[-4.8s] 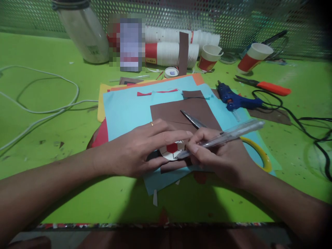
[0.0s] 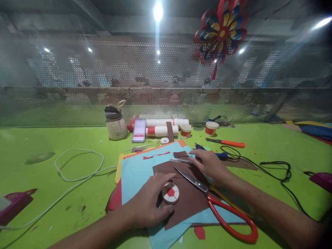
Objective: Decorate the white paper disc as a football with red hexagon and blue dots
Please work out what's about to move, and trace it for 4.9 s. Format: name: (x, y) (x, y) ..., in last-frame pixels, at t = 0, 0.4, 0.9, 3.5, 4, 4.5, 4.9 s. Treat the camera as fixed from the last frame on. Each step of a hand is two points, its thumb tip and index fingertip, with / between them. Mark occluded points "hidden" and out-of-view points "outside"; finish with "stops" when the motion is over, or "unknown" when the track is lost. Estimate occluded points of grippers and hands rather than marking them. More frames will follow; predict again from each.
small blue paint jar: hidden hidden hidden hidden (211, 108) (188, 138) (177, 163)
black marker with blue tip: hidden hidden hidden hidden (219, 101) (197, 130) (191, 153)
left hand: (170, 209)/(175, 175) (152, 163)/(157, 174) (162, 176)/(160, 173) unknown
right hand: (191, 156)/(187, 155) (201, 149)/(200, 153) (219, 135)/(218, 129) unknown

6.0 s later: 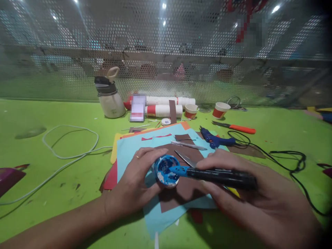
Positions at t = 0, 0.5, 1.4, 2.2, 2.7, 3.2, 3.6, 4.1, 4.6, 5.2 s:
small blue paint jar: (168, 171) (169, 175) (143, 141) (145, 145) stops
black marker with blue tip: (214, 176) (194, 181) (220, 143) (197, 154) (201, 159) (196, 163) (193, 167) (193, 171) stops
left hand: (166, 176)/(170, 152) (163, 179)/(172, 161) (151, 147)/(147, 135) (141, 141)/(133, 118) (170, 187)/(168, 153) (170, 190)/(169, 154) (170, 193)/(171, 155) stops
right hand: (201, 185)/(196, 174) (188, 185)/(182, 180) (219, 134)/(221, 141) (199, 145)/(195, 152) (193, 156)/(194, 157) (187, 159)/(188, 164) (180, 166)/(186, 168) (179, 170)/(182, 170) stops

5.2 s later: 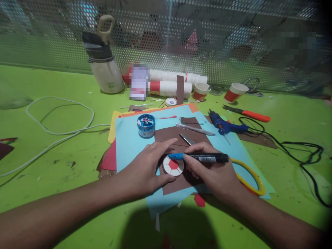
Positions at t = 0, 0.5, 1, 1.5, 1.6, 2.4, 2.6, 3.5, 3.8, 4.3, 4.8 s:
black marker with blue tip: (199, 158) (206, 156) (201, 157) (200, 156) (200, 156) (215, 157) (208, 155) (207, 157) (209, 155) (212, 151) (213, 152)
right hand: (184, 157)/(186, 155) (189, 153)/(192, 154) (186, 155)/(188, 155) (186, 155)/(188, 154) (185, 155)/(187, 155) (194, 152)/(198, 155) (192, 151)/(197, 155) (191, 151)/(187, 153) (196, 154)/(191, 151) (201, 145)/(197, 152) (202, 145)/(200, 151)

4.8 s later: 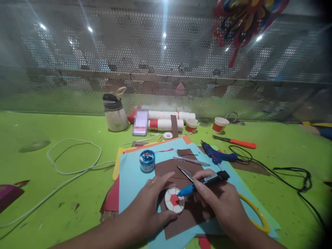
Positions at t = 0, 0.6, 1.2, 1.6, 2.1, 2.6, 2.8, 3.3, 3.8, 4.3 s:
black marker with blue tip: (203, 184) (204, 185) (205, 184) (197, 184) (207, 181) (201, 186) (201, 187) (198, 188) stops
left hand: (172, 217)/(174, 175) (172, 216)/(175, 177) (166, 201)/(167, 189) (150, 181)/(150, 180) (166, 201)/(168, 188) (170, 215)/(173, 175) (172, 213)/(174, 174) stops
right hand: (194, 178)/(194, 183) (192, 181)/(195, 185) (194, 181)/(194, 184) (192, 187)/(184, 174) (198, 181)/(192, 176) (191, 185)/(190, 187) (190, 185)/(189, 187) (188, 188)/(187, 187) stops

